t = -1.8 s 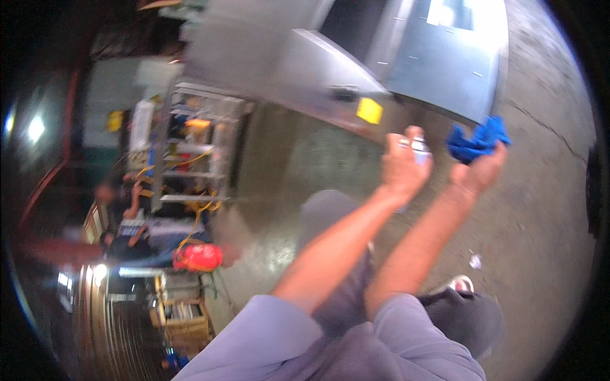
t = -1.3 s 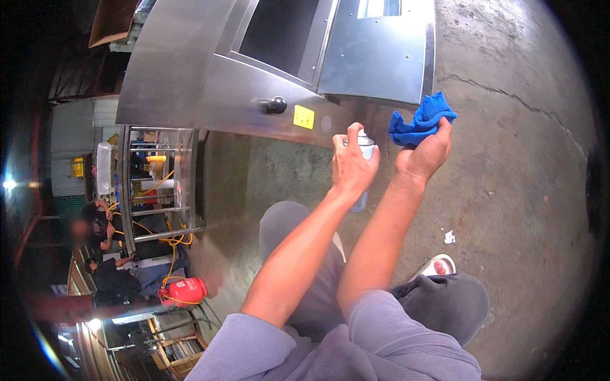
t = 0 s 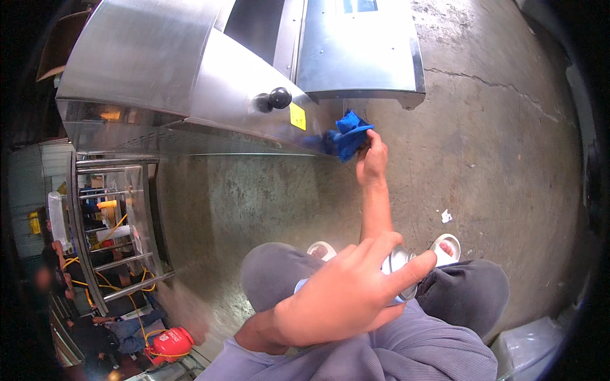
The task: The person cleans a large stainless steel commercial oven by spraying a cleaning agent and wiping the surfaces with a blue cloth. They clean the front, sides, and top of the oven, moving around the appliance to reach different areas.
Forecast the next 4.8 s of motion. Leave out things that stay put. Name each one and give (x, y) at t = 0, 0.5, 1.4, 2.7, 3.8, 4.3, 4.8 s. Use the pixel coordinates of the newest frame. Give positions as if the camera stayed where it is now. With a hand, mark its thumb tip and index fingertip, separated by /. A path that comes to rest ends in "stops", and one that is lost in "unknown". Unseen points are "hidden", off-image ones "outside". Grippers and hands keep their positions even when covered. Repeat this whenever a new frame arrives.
blue cloth: (351, 134) (310, 121) (330, 130) (318, 125) (326, 104) (255, 66) (271, 66)
aerosol spray can: (397, 274) (399, 268) (418, 243) (417, 269) (404, 252) (401, 253) (403, 249)
left hand: (392, 304)/(427, 256) (396, 299)/(427, 254) (413, 269)/(446, 223) (412, 296)/(441, 256) (403, 282)/(440, 232) (399, 282)/(431, 234) (402, 277)/(434, 230)
right hand: (367, 129)/(358, 133) (320, 142)/(312, 126) (314, 141)/(310, 127) (323, 142)/(317, 123) (335, 106)/(336, 95) (286, 92)/(270, 75) (284, 88)/(269, 75)

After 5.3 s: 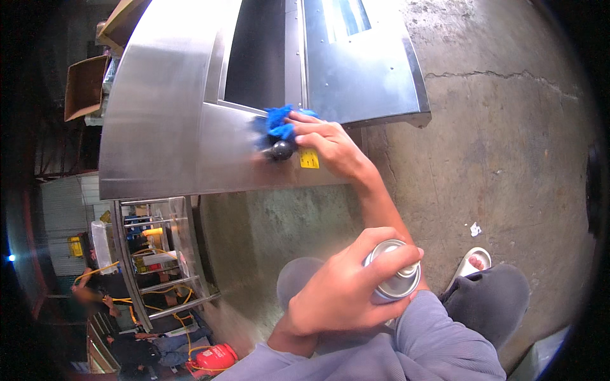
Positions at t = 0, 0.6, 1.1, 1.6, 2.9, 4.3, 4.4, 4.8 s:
blue cloth: (281, 122) (332, 121) (339, 122) (348, 122) (285, 123) (338, 118) (340, 119) (349, 115)
aerosol spray can: (391, 272) (393, 277) (403, 269) (408, 271) (359, 216) (309, 224) (316, 224) (320, 220)
left hand: (413, 296)/(417, 252) (409, 296)/(423, 256) (417, 291)/(434, 250) (414, 297)/(436, 254) (396, 244)/(363, 193) (304, 193)/(253, 180) (315, 193)/(263, 179) (316, 189)/(260, 174)
right hand: (296, 136)/(278, 131) (356, 111)/(336, 103) (364, 115)/(336, 103) (353, 118)/(347, 111) (290, 140)/(291, 145) (351, 115)/(337, 125) (353, 115)/(341, 125) (363, 114)/(354, 124)

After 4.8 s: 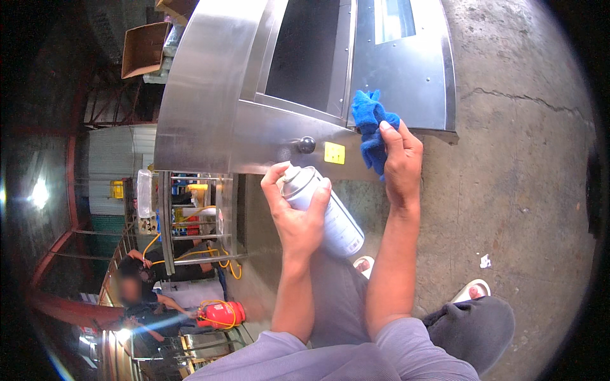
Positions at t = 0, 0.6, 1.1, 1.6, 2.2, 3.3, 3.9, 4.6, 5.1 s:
blue cloth: (372, 124) (268, 156) (323, 170) (349, 169) (331, 153) (380, 147) (258, 103) (266, 101) (286, 91)
aerosol spray can: (324, 211) (267, 277) (280, 276) (290, 269) (301, 257) (329, 238) (316, 246) (310, 254) (308, 254)
left hand: (327, 185)/(283, 164) (263, 303)/(213, 220) (280, 301)/(232, 219) (289, 295)/(240, 210) (308, 282)/(258, 206) (352, 254)/(321, 195) (339, 265)/(304, 211) (339, 274)/(304, 225) (335, 264)/(306, 218)
right hand: (384, 124)/(376, 132) (275, 185)/(271, 159) (314, 183)/(323, 167) (325, 181)/(335, 170) (314, 177)/(321, 164) (369, 154)/(374, 149) (258, 142)/(255, 119) (268, 138)/(267, 113) (279, 117)/(276, 97)

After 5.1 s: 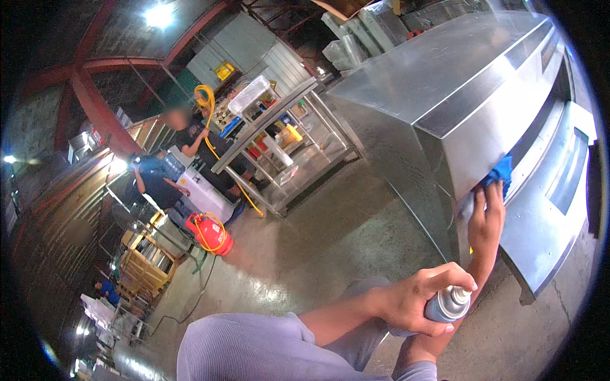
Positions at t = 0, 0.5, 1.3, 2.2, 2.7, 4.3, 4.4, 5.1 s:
blue cloth: (498, 174) (522, 156) (523, 136) (485, 170) (536, 321) (452, 267) (442, 266) (457, 271)
aerosol spray can: (440, 307) (431, 310) (424, 325) (435, 323) (462, 344) (385, 291) (379, 287) (419, 285)
left hand: (445, 326)/(473, 285) (428, 337)/(458, 294) (414, 353)/(445, 308) (423, 358)/(448, 313) (445, 373)/(487, 335) (378, 320)/(425, 275) (369, 316)/(418, 274) (424, 319)/(440, 275)
right hand: (480, 186)/(486, 169) (498, 184)/(503, 169) (494, 159)/(499, 139) (498, 200)/(491, 194) (545, 325)/(539, 318) (571, 223)/(566, 222) (565, 223)/(561, 224) (485, 153)/(488, 148)

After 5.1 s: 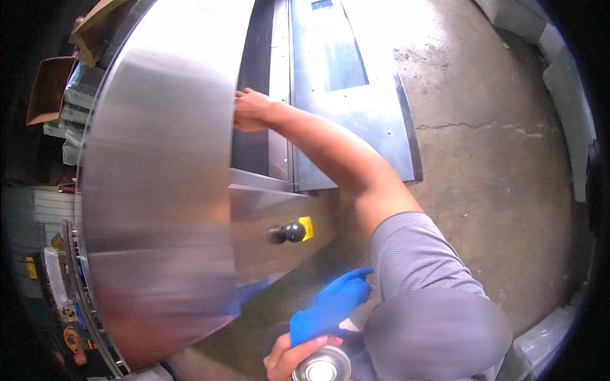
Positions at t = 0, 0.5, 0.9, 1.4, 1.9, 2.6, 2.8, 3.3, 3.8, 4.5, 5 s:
blue cloth: (331, 305) (342, 285) (334, 286) (335, 293) (342, 291) (347, 290) (346, 292) (346, 293) (350, 297) (347, 309) (338, 308)
aerosol spray can: (322, 368) (358, 318) (356, 314) (356, 323) (361, 328) (365, 329) (364, 329) (365, 330) (367, 335) (358, 350) (336, 369)
left hand: (365, 370)/(323, 336) (370, 339)/(340, 307) (369, 330)/(342, 306) (367, 332)/(345, 313) (381, 333)/(359, 314) (392, 336)/(358, 311) (392, 341)/(358, 315) (390, 342)/(362, 316) (394, 347)/(364, 321) (385, 363)/(359, 337) (366, 368)/(343, 347)
right hand: (228, 124)/(228, 114) (201, 137)/(203, 132) (180, 145)/(174, 141) (175, 147)/(161, 144) (211, 66)/(167, 91) (201, 64)/(159, 95) (200, 62)/(158, 96) (207, 62)/(164, 85) (223, 63)/(180, 88) (215, 54)/(184, 78) (278, 63)/(277, 71)

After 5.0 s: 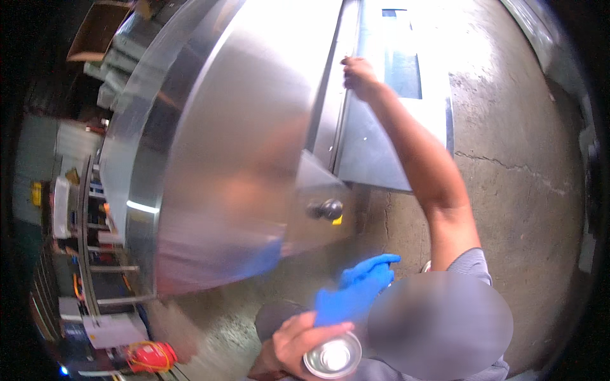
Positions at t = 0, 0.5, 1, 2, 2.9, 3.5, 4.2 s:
blue cloth: (353, 292) (251, 329) (213, 284) (214, 303) (191, 315) (284, 216) hidden
aerosol spray can: (333, 353) (247, 368) (241, 319) (316, 349) (311, 343) (389, 335) hidden
left hand: (361, 359)/(347, 332) (271, 379)/(245, 345) (265, 338)/(206, 287) (225, 326)/(211, 285) (199, 321)/(190, 314) (327, 248)/(273, 202) (320, 214)/(318, 188)
right hand: (342, 57)/(340, 65) (438, 87)/(435, 97) (287, 341)/(246, 285) (307, 371)/(342, 276) (311, 309)/(253, 325) (361, 325)/(473, 289) (277, 313)/(233, 280)

